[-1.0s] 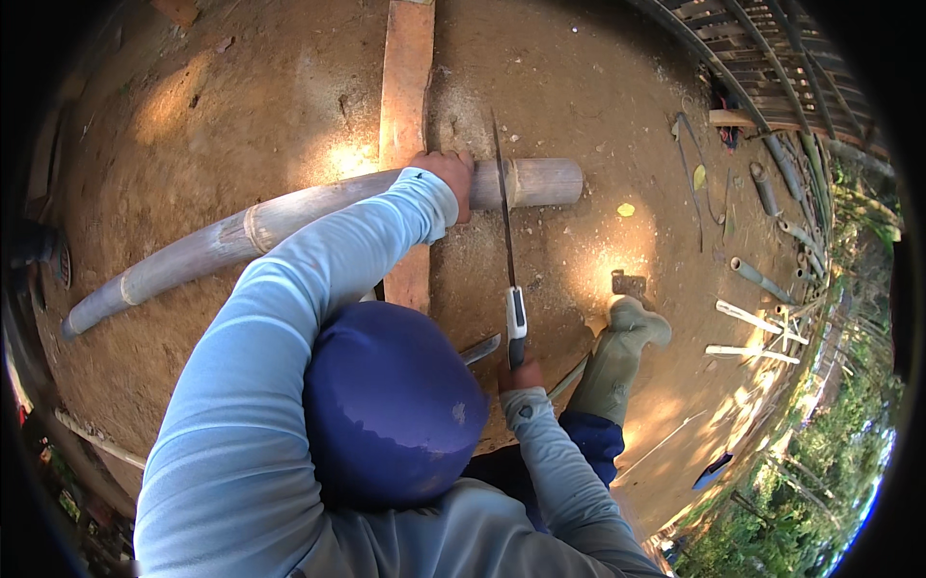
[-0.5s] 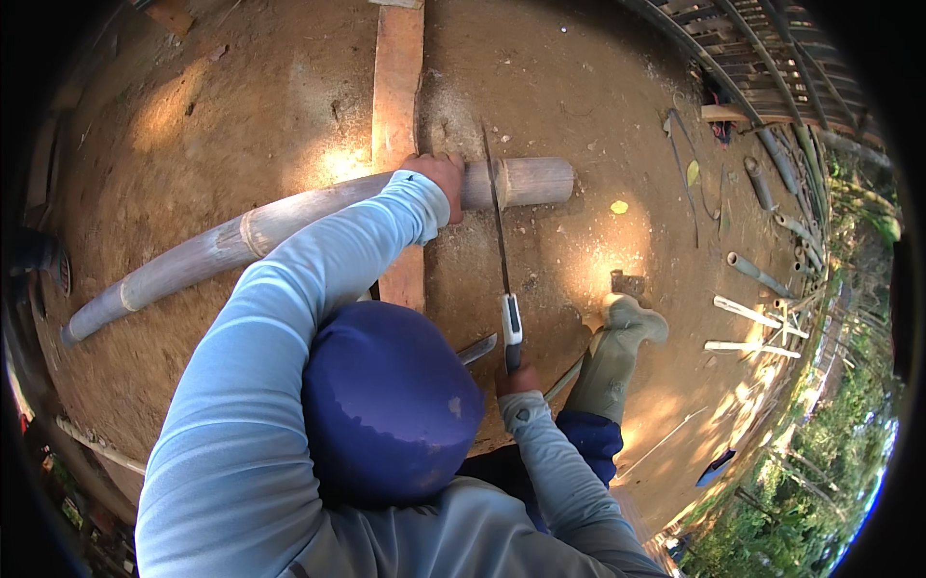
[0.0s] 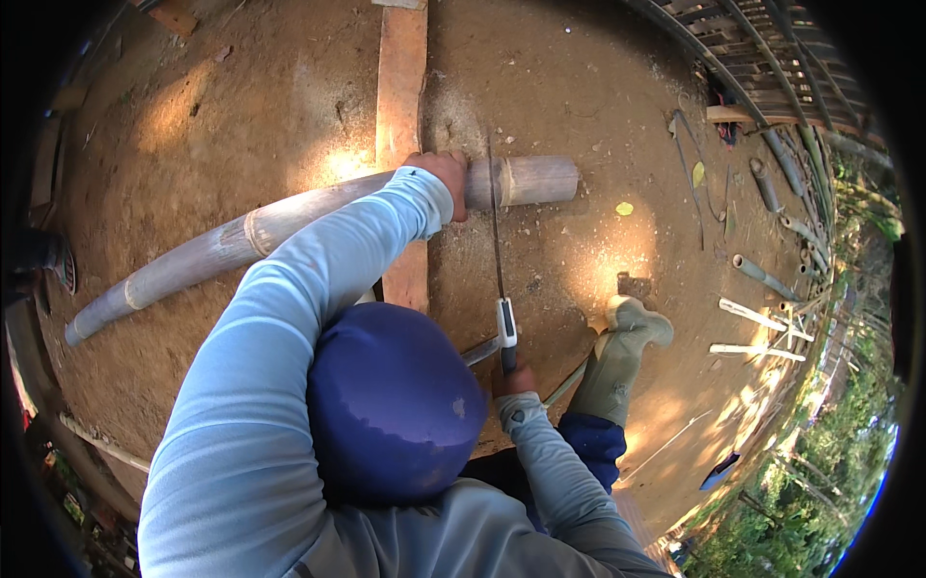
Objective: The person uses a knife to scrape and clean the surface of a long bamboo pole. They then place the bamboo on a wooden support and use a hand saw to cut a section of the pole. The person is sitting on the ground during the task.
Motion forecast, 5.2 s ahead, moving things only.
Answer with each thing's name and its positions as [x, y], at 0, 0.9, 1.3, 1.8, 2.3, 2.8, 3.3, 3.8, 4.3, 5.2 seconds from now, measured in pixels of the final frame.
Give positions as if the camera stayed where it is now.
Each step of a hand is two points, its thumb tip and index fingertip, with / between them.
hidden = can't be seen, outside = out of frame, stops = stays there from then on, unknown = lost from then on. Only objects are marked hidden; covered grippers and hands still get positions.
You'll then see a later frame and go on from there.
hand saw with white and black handle: [503, 301] [513, 301] [505, 246] [508, 273] [510, 300] [510, 321] [510, 321] [508, 313] [504, 304] [506, 319]
right hand: [495, 362]/[502, 356] [502, 356]/[510, 349] [501, 322]/[510, 315] [498, 346]/[508, 337] [502, 364]/[509, 355] [500, 373]/[509, 364] [499, 375]/[505, 372] [499, 369]/[505, 360] stops

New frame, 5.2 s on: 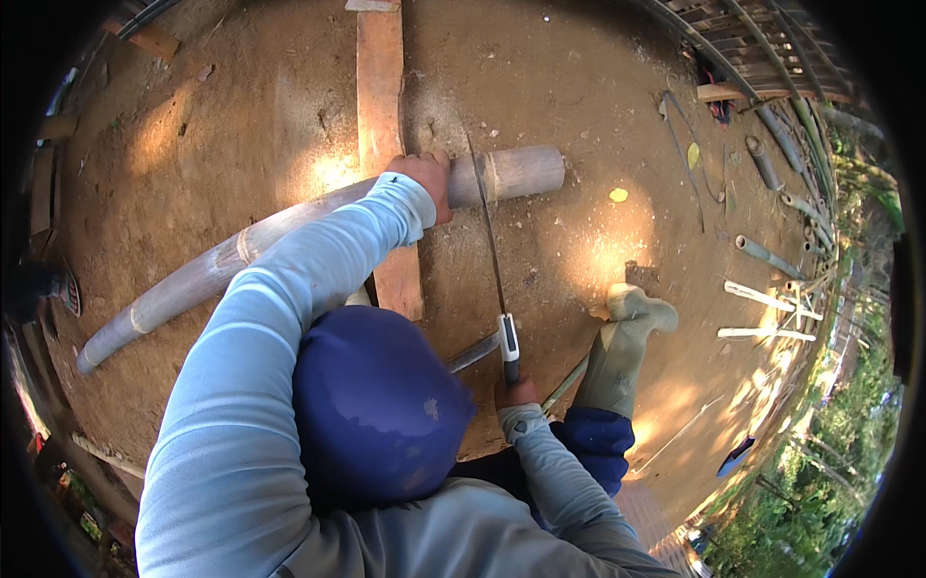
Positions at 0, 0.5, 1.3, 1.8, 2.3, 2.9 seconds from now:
hand saw with white and black handle: [505, 315] [504, 311] [485, 248] [497, 304] [504, 325] [490, 227]
right hand: [500, 365]/[507, 358] [499, 372]/[507, 364] [493, 326]/[496, 316] [504, 365]/[507, 357] [509, 371]/[512, 359] [499, 310]/[503, 300]

